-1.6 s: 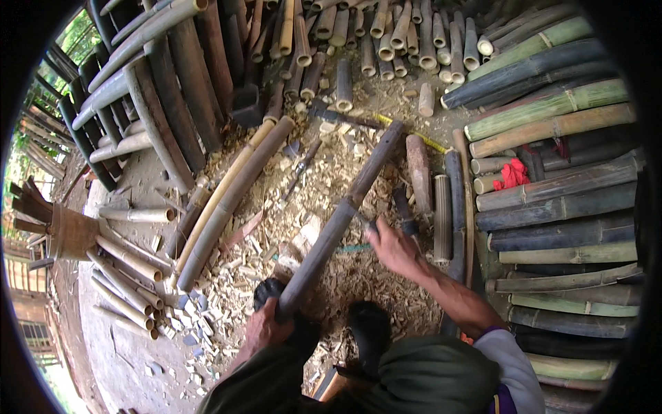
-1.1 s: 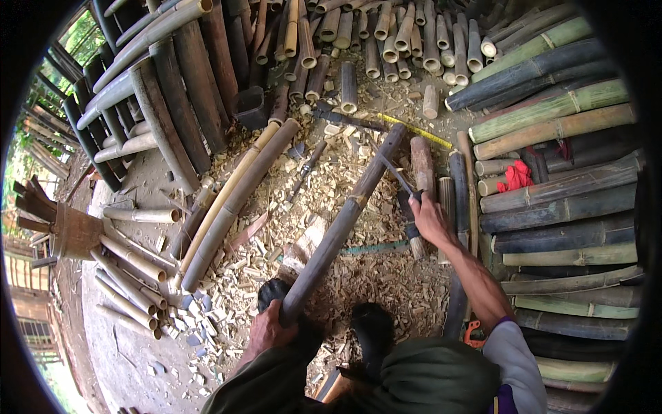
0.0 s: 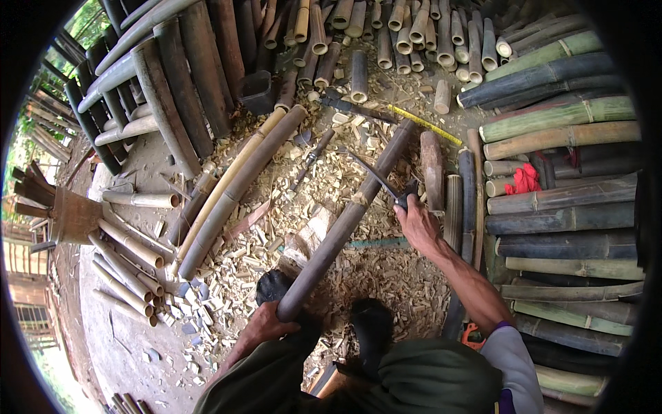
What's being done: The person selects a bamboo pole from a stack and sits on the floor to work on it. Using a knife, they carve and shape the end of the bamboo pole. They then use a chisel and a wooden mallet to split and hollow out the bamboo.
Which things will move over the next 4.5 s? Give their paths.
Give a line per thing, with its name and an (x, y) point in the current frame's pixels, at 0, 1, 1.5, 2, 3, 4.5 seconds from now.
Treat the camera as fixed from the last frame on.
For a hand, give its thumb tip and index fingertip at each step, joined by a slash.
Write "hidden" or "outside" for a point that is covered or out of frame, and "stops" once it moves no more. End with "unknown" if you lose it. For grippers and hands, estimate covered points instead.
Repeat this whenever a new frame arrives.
long dark bamboo pole: (352, 212) (339, 221) (333, 216) (330, 212) (332, 211) (324, 215)
curved knife with wrapped handle: (385, 184) (381, 201) (351, 216) (357, 193) (369, 190) (293, 254)
left hand: (293, 329)/(282, 315) (265, 323)/(259, 308) (239, 297)/(241, 281) (242, 293)/(243, 278) (241, 296)/(241, 281) (236, 300)/(234, 286)
right hand: (385, 214)/(394, 214) (385, 232)/(378, 230) (361, 244)/(359, 246) (361, 223)/(358, 225) (358, 222)/(357, 230) (319, 266)/(319, 269)

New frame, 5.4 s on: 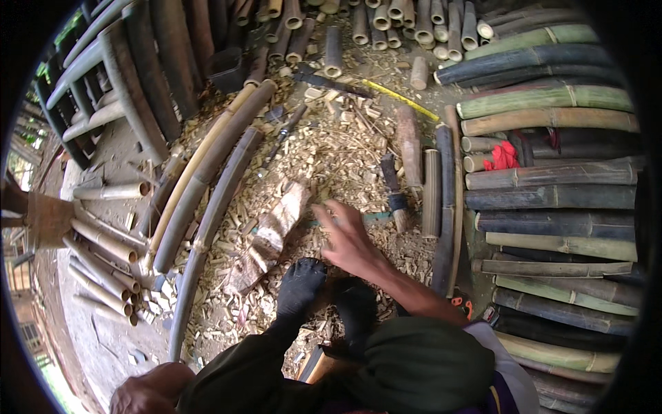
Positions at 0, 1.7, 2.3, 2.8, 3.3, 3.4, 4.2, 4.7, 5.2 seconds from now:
straight dark machete: (331, 84) (331, 84) (323, 79) (332, 85) (402, 137) (400, 203) (363, 221) (364, 218) (387, 195)
short brown bamboo tube: (160, 195) (160, 195) (160, 195) (172, 184) (121, 161) (131, 159) (327, 193) (327, 204) (318, 195)
notched pale wooden block: (271, 236) (271, 236) (271, 236) (271, 236) (271, 236) (271, 236) (333, 181) (307, 170) (307, 170)
left hand: outside (272, 262)/(275, 243) (218, 206)/(215, 193) (171, 212)/(159, 196) (137, 192)/(125, 184) (140, 175)/(143, 165) (297, 204)/(280, 174) (330, 225)/(324, 219) (331, 211)/(328, 202)
right hand: (329, 241)/(323, 210) (431, 297)/(438, 287) (337, 83)/(335, 78) (349, 80)/(345, 74) (460, 179)/(453, 150) (434, 224)/(429, 209) (351, 239)/(356, 220) (368, 234)/(363, 236) (383, 219)/(389, 218)

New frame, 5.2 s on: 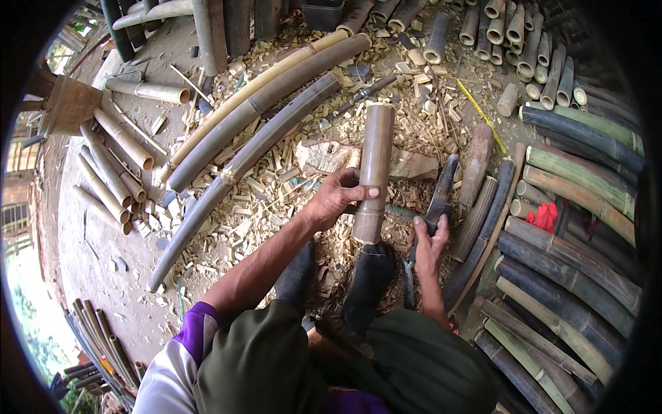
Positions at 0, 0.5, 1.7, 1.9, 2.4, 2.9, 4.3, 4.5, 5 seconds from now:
long dark bamboo pole: (234, 171) (234, 171) (234, 171) (234, 171) (234, 171) (234, 171) (207, 36) (247, 21) (497, 260)
straight dark machete: (440, 202) (429, 208) (445, 125) (452, 90) outside outside (478, 308) (478, 280) (402, 182)
left hand: (376, 193)/(371, 180) (377, 201)/(371, 174) (376, 188)/(367, 176) (377, 195)/(367, 179) (383, 198)/(366, 185) (380, 199)/(362, 177) outside (281, 38)/(263, 15) (552, 306)/(582, 282)
right hand: (417, 218)/(423, 219) (402, 226)/(409, 213) (424, 165)/(443, 137) (442, 125)/(444, 103) outside (440, 8)/outside (433, 259)/(428, 253) (433, 246)/(428, 243) (403, 217)/(421, 184)

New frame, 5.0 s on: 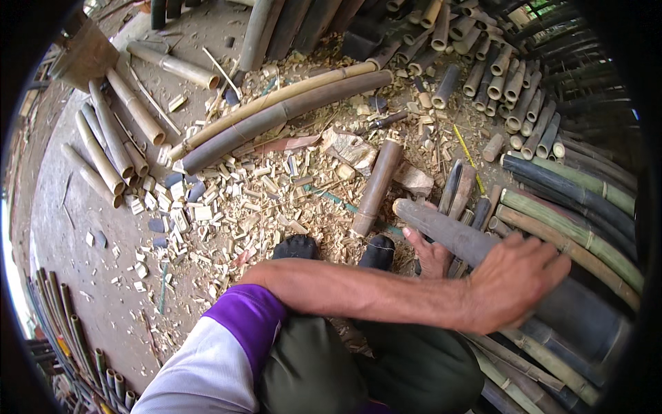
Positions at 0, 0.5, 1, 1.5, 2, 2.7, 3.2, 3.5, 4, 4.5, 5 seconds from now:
long dark bamboo pole: (491, 257) (465, 235) (455, 232) (456, 234) (453, 226) (452, 222) (452, 221) (451, 220) (387, 131) (262, 161) (235, 149)
straight dark machete: (449, 195) (428, 177) (437, 190) (444, 195) (409, 179) (405, 184) (424, 183) (430, 198) (438, 220) (435, 222) (294, 160)
left hand: (528, 291)/(549, 269) (522, 280)/(529, 260) (517, 283)/(525, 261) (515, 289)/(524, 267) (516, 281)/(524, 256) (518, 280)/(528, 253) (516, 281)/(528, 253) (518, 275)/(527, 248) (446, 118)/(451, 101) (275, 201)/(257, 163) (307, 199)/(310, 194)
right hand: (408, 231)/(424, 207) (396, 219)/(408, 191) (430, 230)/(439, 217) (433, 223)/(442, 211) (423, 201)/(432, 189) (415, 196)/(421, 188) (413, 202)/(417, 195) (414, 210)/(418, 205) (437, 238)/(437, 238) (426, 224)/(434, 209) (357, 217)/(371, 213)

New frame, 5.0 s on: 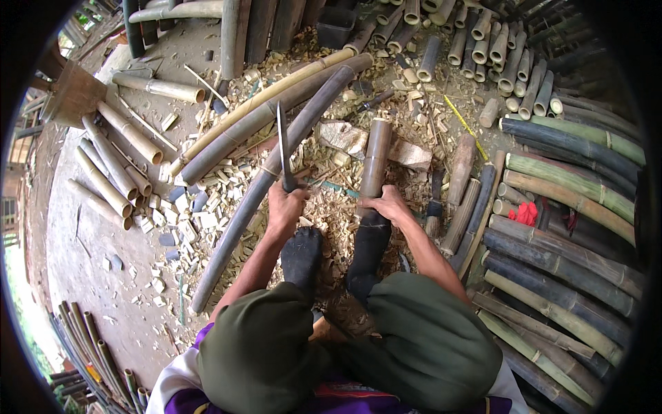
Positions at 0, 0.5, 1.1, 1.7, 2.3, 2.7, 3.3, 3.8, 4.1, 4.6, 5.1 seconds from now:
straight dark machete: (284, 155) (313, 147) (338, 137) (361, 149) (359, 152) (373, 155) (366, 155) (353, 158) (364, 153) (375, 122) (341, 186)
short brown bamboo tube: (374, 166) (392, 143) stops
wooden club mallet: (461, 169) (461, 169) (470, 169) (490, 167) (470, 115) (464, 108) (393, 142) (384, 150) (451, 146) (448, 187) (452, 194)
left hand: (303, 191)/(306, 185) (314, 175)/(307, 179) (320, 143)/(305, 141) (348, 148)/(325, 147) (342, 153)/(315, 148) (348, 156)/(320, 148) (357, 155)/(329, 148) (344, 160)/(318, 151) (336, 156)/(326, 149) (353, 119)/(350, 113) (320, 189)/(311, 179)
right hand: (357, 202)/(373, 195) (378, 181)/(393, 183) (476, 168)/(476, 168) (480, 186)/(476, 174) (434, 164)/(456, 136) (432, 146)/(444, 124) (416, 176)/(419, 152) (410, 194)/(420, 159) (442, 181)/(449, 160) (446, 203)/(438, 205) (445, 207)/(441, 209)

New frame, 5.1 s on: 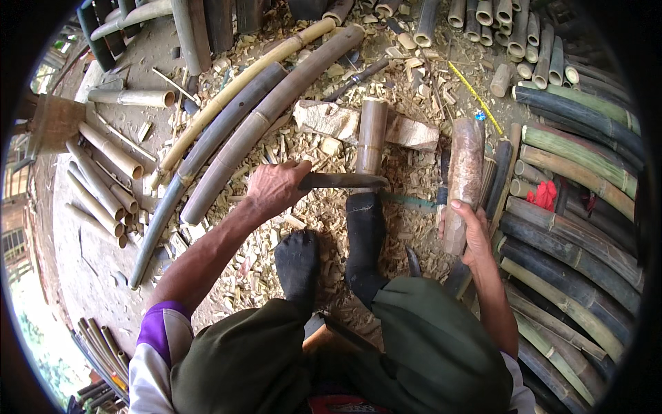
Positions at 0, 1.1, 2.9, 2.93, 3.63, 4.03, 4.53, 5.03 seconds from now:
straight dark machete: (333, 180) (335, 177) (342, 164) (337, 159) (336, 157) (335, 149) (315, 145) (352, 127)
wooden club mallet: (463, 184) (373, 211) (391, 193) (388, 171) (387, 239) (392, 161) (397, 135) (451, 103)
left hand: (310, 185)/(298, 175) (297, 173)/(293, 174) (300, 163)/(299, 160) (300, 162)/(298, 160) (296, 157)/(294, 155) (299, 153)/(297, 149) (315, 150)/(314, 141) (336, 132)/(307, 132)
right hand: (456, 200)/(451, 200) (419, 186)/(414, 183) (426, 164)/(422, 164) (427, 164)/(422, 163) (418, 171)/(410, 171) (432, 159)/(425, 157) (432, 167)/(441, 137) (442, 160)/(452, 126)

